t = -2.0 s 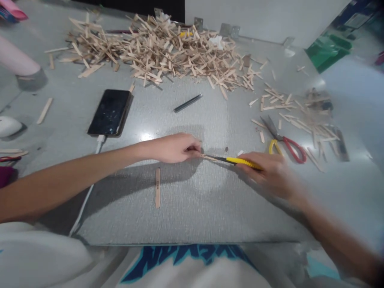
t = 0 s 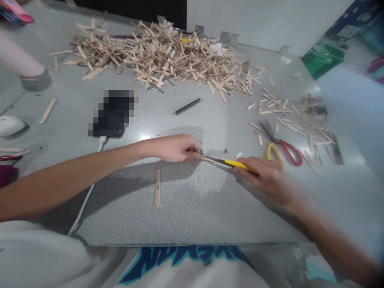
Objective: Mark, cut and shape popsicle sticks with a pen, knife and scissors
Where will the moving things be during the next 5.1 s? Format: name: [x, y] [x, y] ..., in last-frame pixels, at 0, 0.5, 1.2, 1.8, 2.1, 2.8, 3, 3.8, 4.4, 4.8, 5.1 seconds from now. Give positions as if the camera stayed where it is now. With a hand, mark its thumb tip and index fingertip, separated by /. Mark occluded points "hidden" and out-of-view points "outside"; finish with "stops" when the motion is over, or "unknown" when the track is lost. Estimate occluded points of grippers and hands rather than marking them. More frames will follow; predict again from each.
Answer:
yellow and black utility knife: [238, 164] [235, 166] [234, 164] [232, 162] [230, 163] [231, 163] [233, 161] [234, 160] [234, 160] [236, 158] [231, 157]
wooden popsicle stick: [208, 159] [207, 159] [207, 159] [205, 157] [207, 155] [207, 153] [209, 153] [209, 153] [203, 141] [198, 141] [198, 137]
left hand: [201, 159]/[192, 164] [199, 158]/[192, 164] [199, 158]/[190, 164] [195, 157]/[189, 162] [199, 157]/[191, 162] [197, 154]/[190, 161] [198, 154]/[191, 161] [195, 155]/[192, 161] [213, 149]/[213, 132] [208, 148]/[207, 129] [207, 146]/[202, 122]
right hand: [238, 169]/[236, 169] [231, 173]/[236, 169] [230, 171]/[236, 169] [233, 168]/[236, 168] [238, 165]/[238, 166] [238, 164]/[235, 164] [235, 165]/[237, 165] [237, 161]/[237, 162] [227, 164]/[233, 170] [230, 164]/[234, 172] [230, 163]/[230, 169]

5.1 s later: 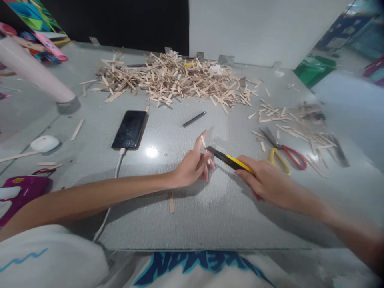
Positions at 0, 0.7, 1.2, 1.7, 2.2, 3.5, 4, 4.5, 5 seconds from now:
yellow and black utility knife: [236, 163] [230, 170] [233, 164] [235, 161] [228, 170] [227, 171] [241, 166] [243, 167] [246, 165]
wooden popsicle stick: [205, 146] [204, 150] [204, 149] [205, 150] [204, 149] [204, 149] [210, 150] [210, 154] [207, 155]
left hand: [214, 154]/[208, 133] [217, 159]/[215, 144] [217, 160]/[213, 141] [216, 161]/[213, 141] [216, 161]/[213, 139] [216, 161]/[213, 139] [219, 163]/[220, 143] [220, 162]/[212, 154] [217, 159]/[208, 152]
right hand: [236, 168]/[237, 174] [233, 172]/[233, 177] [232, 173]/[233, 178] [229, 174]/[235, 181] [230, 174]/[232, 178] [229, 174]/[229, 180] [233, 170]/[237, 179] [236, 169]/[244, 180] [249, 166]/[256, 176]

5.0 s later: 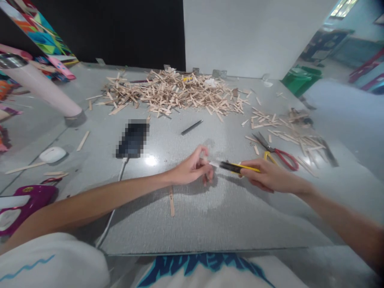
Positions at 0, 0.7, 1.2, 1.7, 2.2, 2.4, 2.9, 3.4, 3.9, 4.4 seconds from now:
yellow and black utility knife: [241, 168] [260, 167] [242, 174] [236, 173] [231, 174] [227, 176] [227, 173] [231, 164] [225, 169] [225, 172]
wooden popsicle stick: [205, 160] [212, 170] [204, 152] stops
left hand: [213, 163]/[205, 157] [206, 172]/[205, 174] [215, 161]/[206, 157] [215, 164]/[206, 156] [213, 164]/[205, 158] [212, 165]/[206, 158] [212, 169]/[207, 158] stops
right hand: [244, 168]/[251, 178] [258, 171]/[267, 182] [238, 178]/[243, 186] [231, 177]/[238, 186] [226, 180]/[228, 183] [224, 179]/[226, 182] [225, 176]/[227, 180] [222, 174]/[230, 182] [222, 174]/[226, 179] [224, 172]/[228, 177]

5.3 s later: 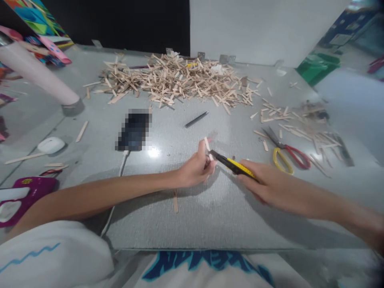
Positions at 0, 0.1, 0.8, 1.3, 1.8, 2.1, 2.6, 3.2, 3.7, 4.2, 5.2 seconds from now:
yellow and black utility knife: [237, 166] [240, 162] [228, 170] [232, 163] [229, 165] [235, 162] [240, 162] [245, 164] [243, 165] [243, 159] [243, 148]
left hand: [218, 163]/[216, 144] [218, 165]/[217, 143] [218, 163]/[215, 148] [217, 164]/[215, 148] [217, 164]/[215, 147] [218, 163]/[215, 144] [221, 159]/[216, 145] [221, 165]/[212, 154] [221, 167]/[212, 154] [220, 158]/[215, 146] [221, 158]/[218, 163]
right hand: [234, 173]/[242, 182] [239, 170]/[251, 180] [230, 175]/[230, 178] [229, 173]/[234, 180] [228, 171]/[231, 177] [229, 168]/[236, 177] [233, 163]/[245, 176] [238, 167]/[253, 178] [240, 169]/[250, 179] unknown

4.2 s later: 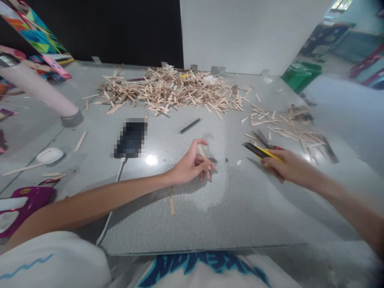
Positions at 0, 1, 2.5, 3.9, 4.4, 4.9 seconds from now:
yellow and black utility knife: [234, 161] [234, 151] stops
wooden popsicle stick: [203, 154] [208, 156] [206, 153] [209, 136] [209, 139] [209, 141]
scissors with red and yellow handles: [269, 147] [269, 147] [269, 149] [244, 191] [245, 190] [240, 190]
left hand: [213, 161]/[209, 150] [214, 161]/[212, 166] [212, 159]/[212, 154] [207, 153]/[207, 148] [202, 155]/[205, 151] [200, 156]/[205, 151]

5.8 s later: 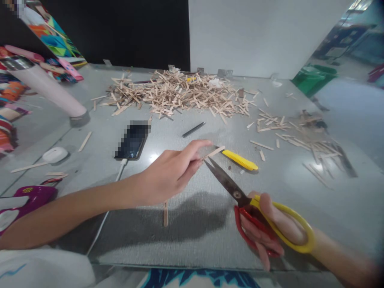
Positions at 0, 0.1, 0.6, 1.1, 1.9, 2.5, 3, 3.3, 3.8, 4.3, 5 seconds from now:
yellow and black utility knife: [239, 160] [239, 160] [239, 160] [239, 160] [239, 160] [239, 157] [266, 166] [247, 175] [245, 180] [243, 181] [243, 184]
wooden popsicle stick: [213, 154] [213, 154] [210, 161] [211, 164] [203, 190] [205, 191] [210, 183] [210, 182] [209, 185] stops
scissors with red and yellow handles: [248, 205] [248, 205] [250, 208] [252, 211] [272, 157] [263, 166] stops
left hand: [199, 160]/[212, 146] [199, 160]/[210, 146] [197, 156]/[208, 147] [195, 158]/[208, 151] [202, 176]/[201, 183] [204, 178]/[204, 174] [212, 197]/[214, 176] [213, 192]/[215, 174] stops
right hand: [262, 190]/[260, 238] [261, 190]/[264, 239] [261, 192]/[264, 245] [259, 197]/[264, 249] [268, 165]/[284, 173] [239, 149]/[228, 157] [235, 158]/[237, 160] [218, 177]/[219, 179] [216, 178]/[217, 180] [217, 179]/[216, 180] [216, 178]/[217, 183]

